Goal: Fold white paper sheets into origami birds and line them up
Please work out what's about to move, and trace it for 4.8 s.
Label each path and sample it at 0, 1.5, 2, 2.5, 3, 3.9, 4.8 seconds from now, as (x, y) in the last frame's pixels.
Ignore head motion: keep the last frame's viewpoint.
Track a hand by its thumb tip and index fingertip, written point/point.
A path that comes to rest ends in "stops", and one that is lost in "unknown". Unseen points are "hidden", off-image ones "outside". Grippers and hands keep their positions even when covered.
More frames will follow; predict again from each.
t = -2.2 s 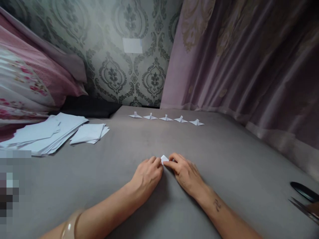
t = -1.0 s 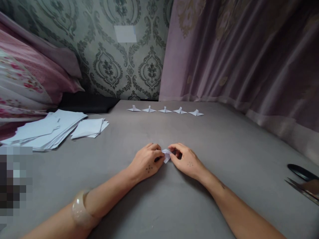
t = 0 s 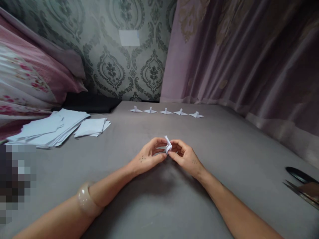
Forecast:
white origami paper: (167, 145) (169, 145) (169, 145) (167, 149) (167, 149) (166, 153) (164, 150)
left hand: (168, 155)/(170, 145) (162, 152)/(167, 152) (170, 155)/(172, 143) (166, 143)/(173, 141) (166, 144)/(174, 143) (171, 152)/(169, 151) (155, 150)/(162, 140)
right hand: (169, 152)/(167, 145) (173, 145)/(172, 149) (171, 148)/(168, 149) (171, 147)/(170, 145) (171, 147)/(171, 146) (166, 151)/(172, 147) (174, 152)/(171, 140)

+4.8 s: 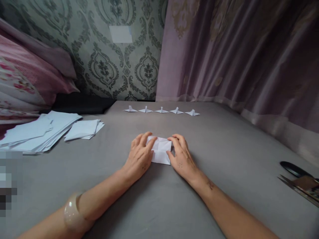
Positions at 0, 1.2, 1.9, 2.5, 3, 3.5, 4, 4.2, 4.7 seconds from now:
left hand: (151, 151)/(157, 140) (159, 157)/(161, 159) (158, 153)/(157, 154) (159, 152)/(158, 152) (159, 153)/(158, 146) (158, 155)/(159, 147) (152, 154)/(153, 153) (153, 151)/(157, 152) (160, 154)/(163, 158)
right hand: (170, 152)/(166, 140) (170, 157)/(167, 160) (172, 157)/(171, 160) (173, 157)/(173, 160) (178, 162)/(166, 162) (167, 161)/(163, 163) (166, 164)/(163, 164) (166, 164)/(161, 161) (171, 165)/(164, 168)

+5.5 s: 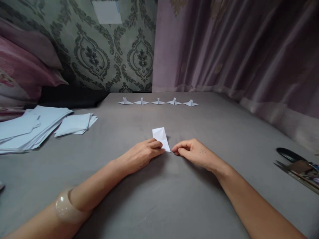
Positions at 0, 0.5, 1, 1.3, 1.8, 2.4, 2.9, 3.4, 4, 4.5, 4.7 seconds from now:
left hand: (159, 154)/(167, 154) (156, 151)/(171, 149) (151, 141)/(159, 127) (152, 145)/(157, 147) (159, 150)/(155, 154) (153, 153)/(156, 150) (149, 144)/(160, 134) (159, 149)/(163, 148) (167, 158)/(171, 149) (161, 147)/(164, 141) (151, 141)/(153, 124)
right hand: (179, 151)/(172, 153) (176, 144)/(171, 141) (166, 146)/(163, 144) (172, 145)/(167, 145) (170, 149)/(168, 151) (172, 149)/(166, 150) (170, 155)/(166, 153) (172, 158)/(167, 158) (185, 153)/(178, 158) (170, 146)/(169, 141) (171, 146)/(167, 146)

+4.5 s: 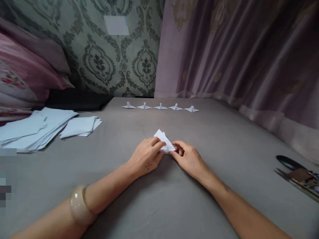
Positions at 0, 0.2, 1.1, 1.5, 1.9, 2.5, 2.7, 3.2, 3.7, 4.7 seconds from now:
left hand: (164, 151)/(166, 145) (154, 145)/(156, 128) (158, 151)/(160, 153) (161, 154)/(160, 157) (162, 150)/(159, 155) (164, 149)/(163, 140) (155, 148)/(157, 137) (158, 147)/(157, 144) (164, 155)/(169, 153) (164, 157)/(166, 157)
right hand: (172, 151)/(171, 145) (173, 150)/(169, 150) (176, 152)/(172, 155) (175, 153)/(172, 155) (175, 151)/(173, 154) (176, 154)/(168, 155) (178, 157)/(168, 156) (176, 157)/(165, 151) (182, 157)/(171, 159) (172, 161)/(167, 151)

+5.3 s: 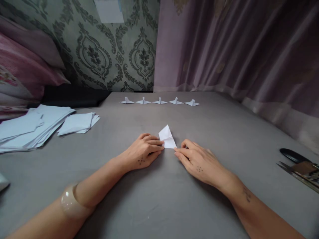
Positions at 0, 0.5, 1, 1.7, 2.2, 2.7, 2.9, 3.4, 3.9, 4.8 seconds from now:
white origami paper: (167, 138) (166, 137) (161, 135) (163, 138) (164, 137) (164, 138) (161, 137) (162, 137) (166, 137) (167, 137)
left hand: (160, 151)/(167, 150) (162, 152)/(166, 151) (159, 146)/(164, 146) (162, 147)/(160, 151) (165, 146)/(162, 148) (165, 147)/(164, 135) (157, 146)/(154, 130) (156, 144)/(157, 142) (162, 150)/(168, 149) (167, 153)/(175, 150)
right hand: (180, 153)/(177, 158) (172, 143)/(174, 139) (172, 145)/(171, 150) (174, 149)/(173, 151) (178, 148)/(176, 149) (176, 153)/(169, 153) (173, 155)/(168, 152) (170, 156)/(165, 150) (175, 158)/(167, 156) (183, 145)/(178, 147)

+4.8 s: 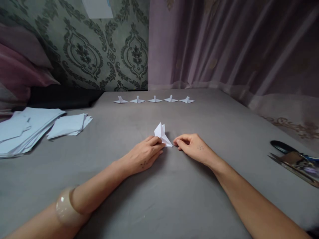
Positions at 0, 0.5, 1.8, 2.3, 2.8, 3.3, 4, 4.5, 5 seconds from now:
white origami paper: (162, 135) (162, 135) (157, 131) (158, 135) (156, 138) (164, 136) (163, 138) (161, 143) (162, 149)
left hand: (162, 151)/(170, 147) (165, 155)/(173, 148) (150, 131)/(150, 134) (150, 130)/(149, 135) (152, 131)/(152, 137) (159, 137)/(159, 133) (159, 141)/(160, 139) (160, 143)/(162, 142) (161, 144)/(162, 144)
right hand: (178, 142)/(173, 145) (177, 142)/(172, 144) (178, 141)/(169, 135) (168, 140)/(170, 138) (165, 140)/(161, 138) (173, 136)/(169, 132) (170, 139)/(165, 138) (169, 141)/(163, 141) (168, 143)/(161, 143)

